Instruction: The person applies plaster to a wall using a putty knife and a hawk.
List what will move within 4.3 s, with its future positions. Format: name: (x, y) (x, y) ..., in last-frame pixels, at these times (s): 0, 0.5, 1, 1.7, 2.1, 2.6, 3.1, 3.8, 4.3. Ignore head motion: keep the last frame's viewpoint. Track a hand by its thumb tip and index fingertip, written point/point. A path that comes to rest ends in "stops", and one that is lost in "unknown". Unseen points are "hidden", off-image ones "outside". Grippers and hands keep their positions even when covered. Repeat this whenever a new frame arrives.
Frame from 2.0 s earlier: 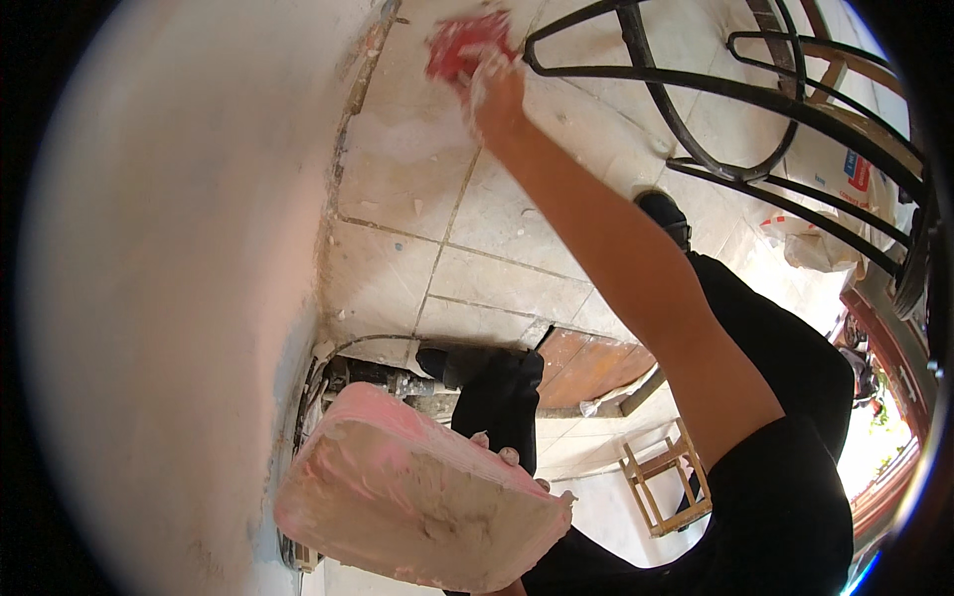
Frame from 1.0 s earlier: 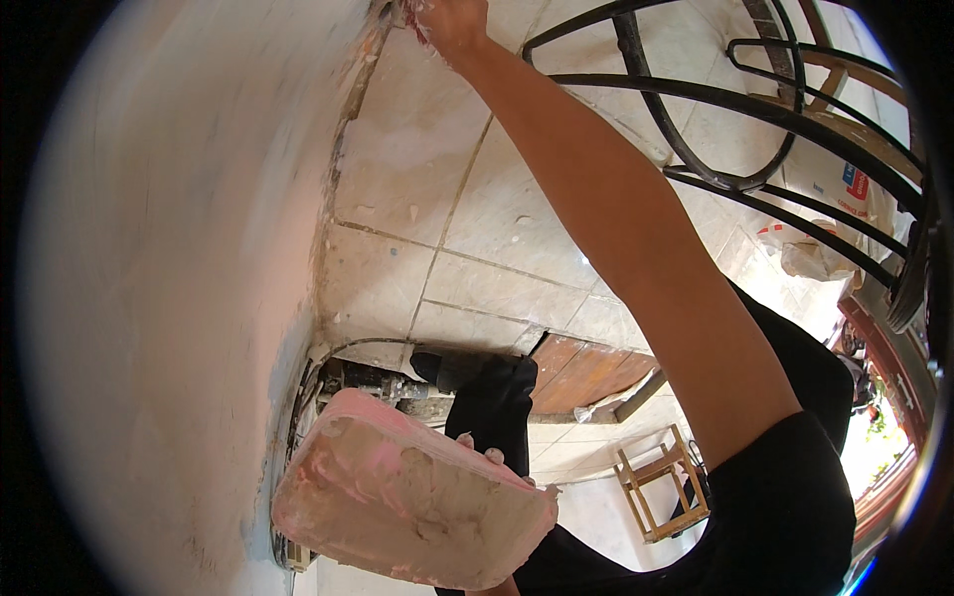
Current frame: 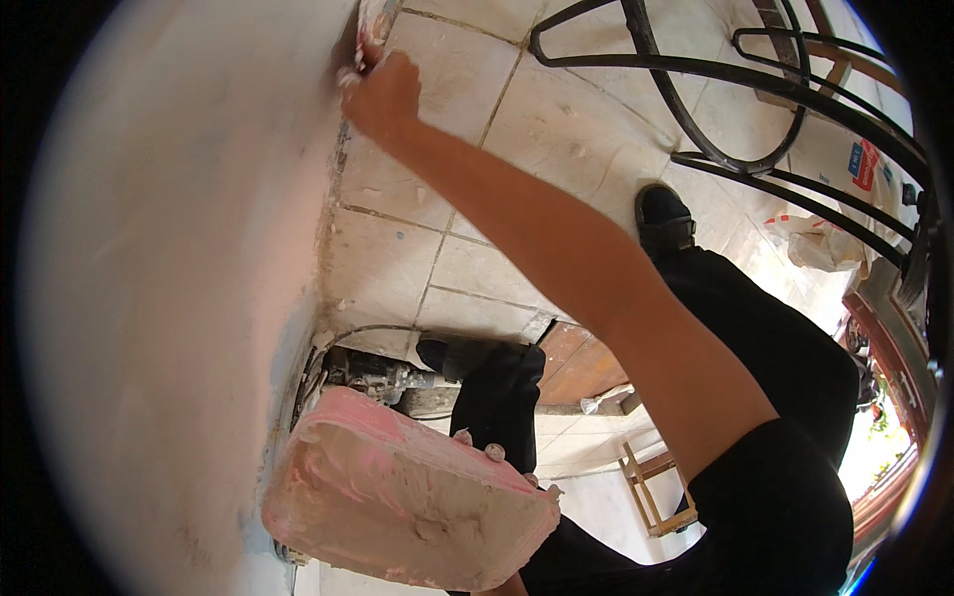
red putty scraper: (373, 27) (445, 42) (343, 131) (372, 57) (360, 174) (309, 171) (354, 54) (396, 15) (335, 228)
pink plaster tub: (408, 495) (420, 490) (397, 505) (401, 502) (392, 499) (382, 512) (389, 498) hidden hidden
left hand: (410, 494)/(426, 431) (418, 491)/(437, 430) (410, 494)/(425, 434) (409, 496)/(421, 435) (406, 501)/(412, 441) (406, 509)/(412, 449) (408, 514)/(412, 451) unknown
right hand: (349, 76)/(365, 61) (438, 60)/(464, 54) (344, 152)/(352, 157) (367, 89)/(382, 88) (360, 197)/(352, 176) (326, 216)/(312, 156) (343, 98)/(341, 63) (408, 5)/outside (348, 245)/(313, 241)

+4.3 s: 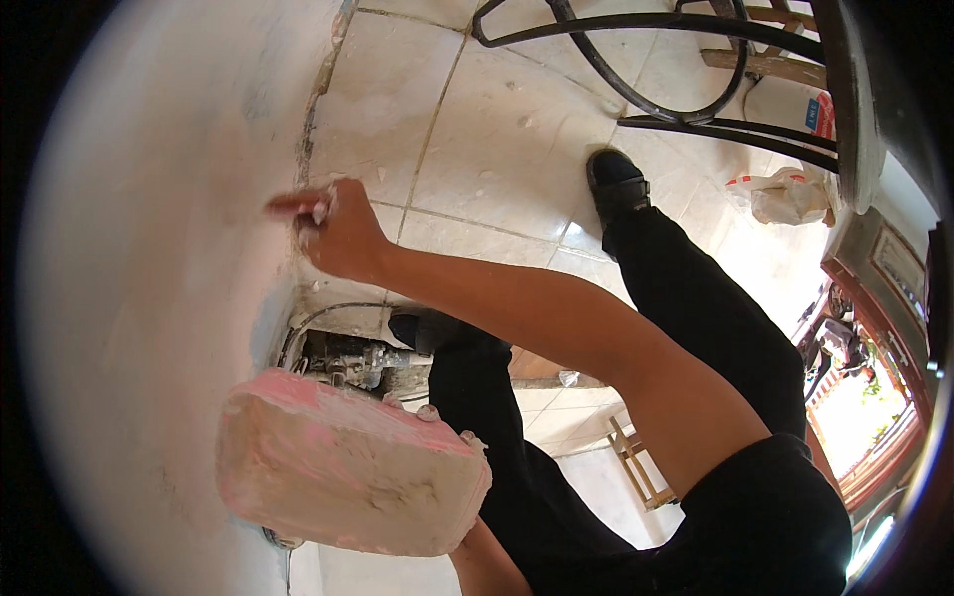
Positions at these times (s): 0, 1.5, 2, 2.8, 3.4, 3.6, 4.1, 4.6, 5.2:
red putty scraper: (295, 204) (337, 204) (287, 162) (257, 176) (300, 119) (301, 223) (250, 77) (355, 5) (321, 162)
right hand: (307, 218)/(276, 217) (335, 217)/(333, 208) (297, 176)/(278, 152) (283, 209)/(256, 155) (284, 149)/(266, 124) (310, 234)/(281, 220) (261, 110)/(256, 71) (362, 2)/outside (323, 170)/(321, 157)

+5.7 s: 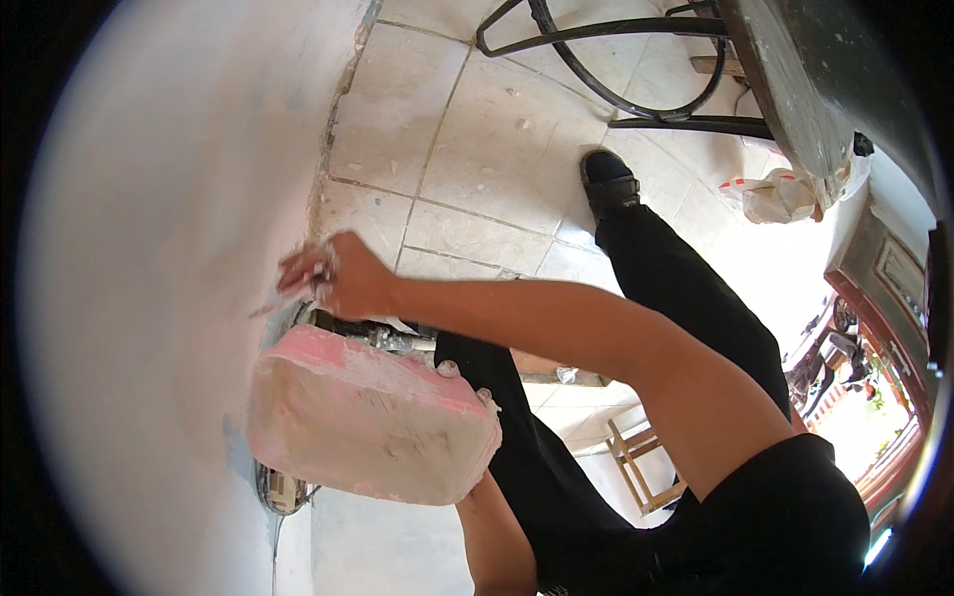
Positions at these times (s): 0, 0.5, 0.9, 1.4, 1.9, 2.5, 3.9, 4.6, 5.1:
red putty scraper: (291, 291) (362, 12) (309, 246) (598, 268) outside outside (811, 558) (557, 322) outside
pink plaster tub: hidden hidden hidden (394, 393) hidden hidden (386, 274) (386, 541) (410, 395)
right hand: (323, 266)/(291, 262) (357, 4)/outside (340, 246)/(314, 233) (616, 283)/(609, 251) outside outside (831, 563)/(829, 517) (594, 338)/(582, 288) outside

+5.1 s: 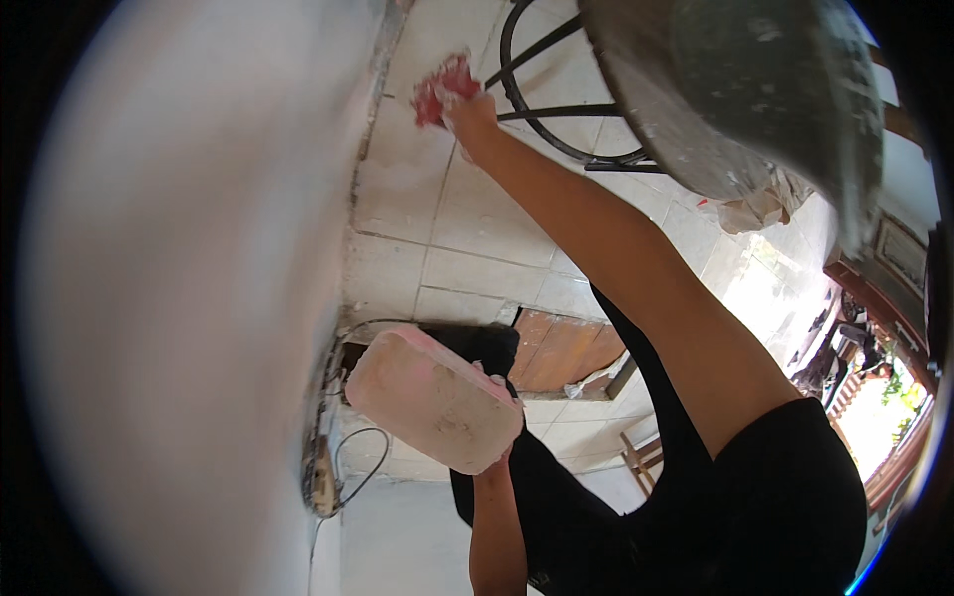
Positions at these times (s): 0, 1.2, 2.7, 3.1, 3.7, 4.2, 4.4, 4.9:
red putty scraper: (444, 89) (450, 2) (438, 25) (381, 83) (400, 47) (465, 187) (519, 222) (464, 304)
pink plaster tub: (434, 401) hidden (432, 377) (424, 383) (456, 381) (392, 355) (378, 324) (406, 268)
right hand: (433, 88)/(435, 93) (440, 14)/(447, 3) (418, 41)/(417, 37) (392, 94)/(384, 84) (398, 57)/(396, 44) (475, 197)/(468, 178) (532, 247)/(524, 215) (478, 333)/(475, 307)

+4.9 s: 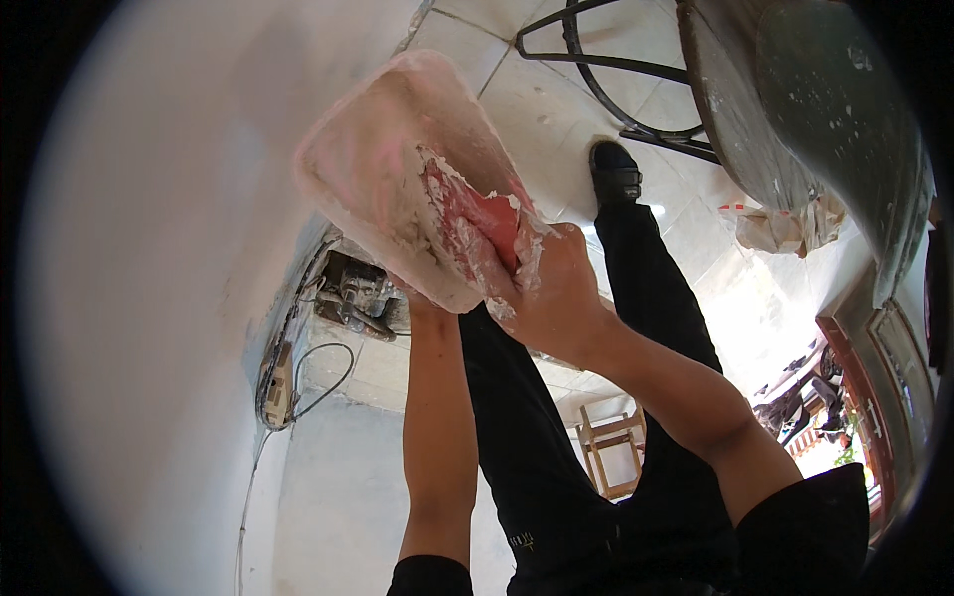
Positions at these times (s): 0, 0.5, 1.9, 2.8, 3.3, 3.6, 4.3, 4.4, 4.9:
red putty scraper: (470, 223) (507, 231) outside outside (408, 15) (438, 34) (406, 18) (412, 21) outside
pink plaster tub: (414, 179) (428, 186) (460, 321) (436, 296) (433, 294) (431, 294) (427, 292) (429, 288) (410, 294)
left hand: (378, 233)/(413, 184) (393, 234)/(429, 187) (461, 330)/(486, 298) (440, 298)/(489, 265) unknown
right hand: (478, 258)/(481, 230) (498, 249)/(494, 249) outside outside (418, 18)/(406, 19) (458, 30)/(449, 32) (405, 52)/(415, 28) (421, 48)/(427, 24) outside

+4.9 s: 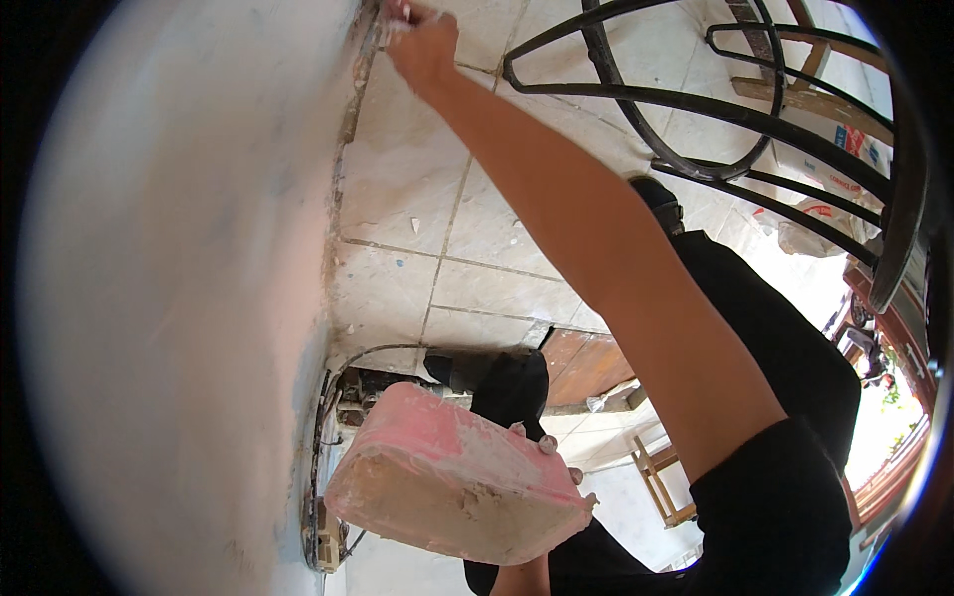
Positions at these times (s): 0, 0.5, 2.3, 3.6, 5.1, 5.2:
red putty scraper: (395, 12) (443, 209) hidden hidden hidden hidden
left hand: (466, 471)/(514, 425) (446, 476)/(468, 422) unknown
right hand: (390, 18)/(388, 5) (432, 227)/(421, 210) unknown

